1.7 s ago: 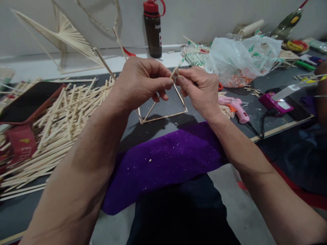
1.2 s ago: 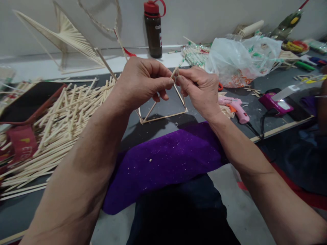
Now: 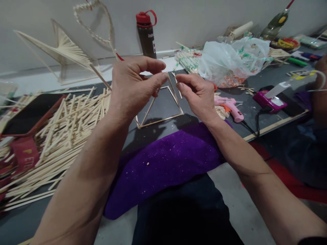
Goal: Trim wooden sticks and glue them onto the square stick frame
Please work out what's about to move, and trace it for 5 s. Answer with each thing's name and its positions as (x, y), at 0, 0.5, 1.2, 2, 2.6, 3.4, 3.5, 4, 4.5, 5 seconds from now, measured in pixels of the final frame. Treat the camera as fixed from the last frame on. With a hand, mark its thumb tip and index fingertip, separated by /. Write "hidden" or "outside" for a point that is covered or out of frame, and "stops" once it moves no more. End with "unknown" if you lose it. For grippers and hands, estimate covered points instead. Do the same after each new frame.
left hand: (167, 77)/(165, 68) (160, 66)/(156, 55) (138, 162)/(140, 166) (148, 161)/(149, 154) (133, 158)/(133, 160) (137, 159)/(135, 162) (136, 159)/(135, 162) (177, 123)/(169, 110) (180, 106)/(176, 101) (183, 109)/(178, 102)
right hand: (179, 85)/(174, 80) (184, 92)/(179, 98) (180, 150)/(175, 143) (179, 149)/(175, 142) (180, 147)/(176, 141) (179, 147)/(175, 142) (180, 146)/(176, 142) (185, 97)/(181, 79) (187, 84)/(188, 88) (191, 76)/(190, 76)

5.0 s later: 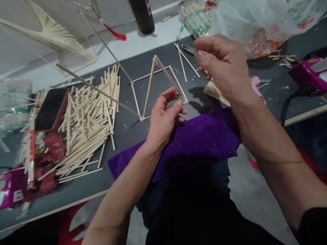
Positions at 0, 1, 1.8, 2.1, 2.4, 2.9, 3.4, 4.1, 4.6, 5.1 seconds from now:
square wooden stick frame with uprights: (155, 91) (155, 91) (155, 91) (155, 91) (160, 95) (161, 95) (162, 95) (162, 95) (155, 93) (155, 93)
left hand: (184, 101)/(178, 90) (187, 108)/(191, 105) (188, 161)/(195, 153) (160, 77)/(150, 53) (164, 72)/(156, 56) (159, 71)/(158, 65) (163, 71)/(156, 55) (160, 69)/(159, 65) (147, 82)/(138, 44) (145, 120)/(133, 94)
right hand: (194, 54)/(194, 53) (172, 79)/(176, 86) (174, 62)/(178, 69) (169, 51)/(165, 58) (160, 45)/(157, 53) (150, 52)/(156, 58) (154, 63)/(162, 66) (169, 68)/(172, 71) (200, 49)/(198, 53) (235, 49)/(233, 36)

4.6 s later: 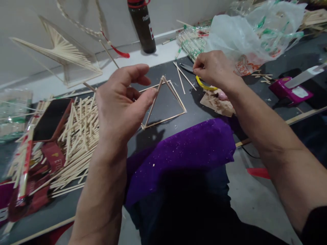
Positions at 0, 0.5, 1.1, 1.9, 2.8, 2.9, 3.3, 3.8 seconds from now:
pink hot glue gun: (221, 94) (221, 94) (237, 97) (250, 91) outside outside outside outside
left hand: (155, 96)/(151, 68) (153, 128)/(148, 106) (180, 138)/(184, 134) (216, 112)/(219, 101) (235, 150)/(238, 144) unknown
right hand: (197, 69)/(195, 71) (225, 69)/(223, 60) (240, 106)/(247, 101) (254, 102)/(257, 102) (268, 37)/(258, 29) (248, 20)/(238, 3) (176, 9)/outside (153, 27)/(146, 19)

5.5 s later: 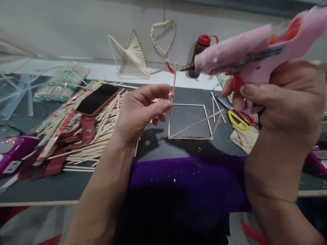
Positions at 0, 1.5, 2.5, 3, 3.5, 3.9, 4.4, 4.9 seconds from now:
pink hot glue gun: (258, 56) (236, 74) (232, 75) (234, 74) (236, 73) (236, 72) (230, 76) outside
left hand: (175, 103)/(172, 90) (174, 110)/(176, 110) (173, 111)/(176, 110) (173, 111)/(175, 110) (174, 110)/(175, 110) (174, 110)/(176, 111) (173, 110)/(175, 110) (173, 109)/(174, 107)
right hand: (241, 93)/(242, 88) (228, 101)/(240, 114) (227, 97)/(227, 102) (229, 97)/(228, 102) (230, 96)/(235, 105) (229, 97)/(238, 108) (225, 98)/(227, 100) (304, 79)/(313, 78)

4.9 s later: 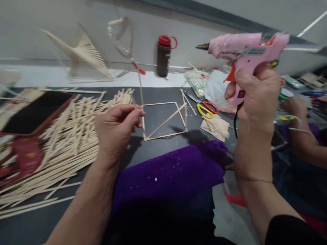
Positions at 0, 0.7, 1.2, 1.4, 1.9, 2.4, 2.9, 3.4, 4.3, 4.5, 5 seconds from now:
pink hot glue gun: (246, 52) (231, 122) (225, 125) stops
square wooden stick frame with uprights: (163, 120) (170, 120) (169, 120) (166, 120) (165, 115) (166, 117) stops
left hand: (142, 111)/(142, 109) (147, 110)/(147, 106) (144, 110)/(144, 109) (144, 110)/(144, 108) (141, 108)/(142, 109) (140, 107)/(141, 108) (142, 105)/(143, 106) (145, 102)/(144, 106) (148, 99)/(148, 96) (148, 98)/(147, 94) (147, 98)/(146, 94)
right hand: (234, 74)/(238, 73) (228, 125)/(230, 127) (226, 118)/(224, 115) (215, 87)/(213, 84) (147, 72)/(148, 73) (137, 75)/(139, 77) (137, 77)/(140, 78) (137, 78)/(140, 78) (139, 79)/(141, 80) (139, 80)/(141, 81) (141, 84)/(140, 84)

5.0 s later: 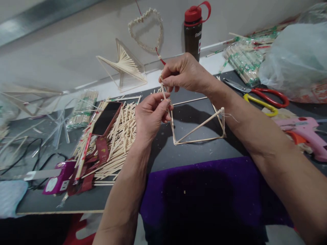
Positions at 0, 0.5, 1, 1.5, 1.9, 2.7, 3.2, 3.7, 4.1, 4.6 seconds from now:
right hand: (164, 84)/(163, 85) (166, 87)/(163, 88) (166, 88)/(163, 91) (166, 88)/(164, 92) (166, 88)/(164, 92) (166, 88)/(165, 92) (169, 89)/(165, 93) (162, 88)/(167, 93) (164, 86)/(167, 94) (163, 88)/(165, 95)

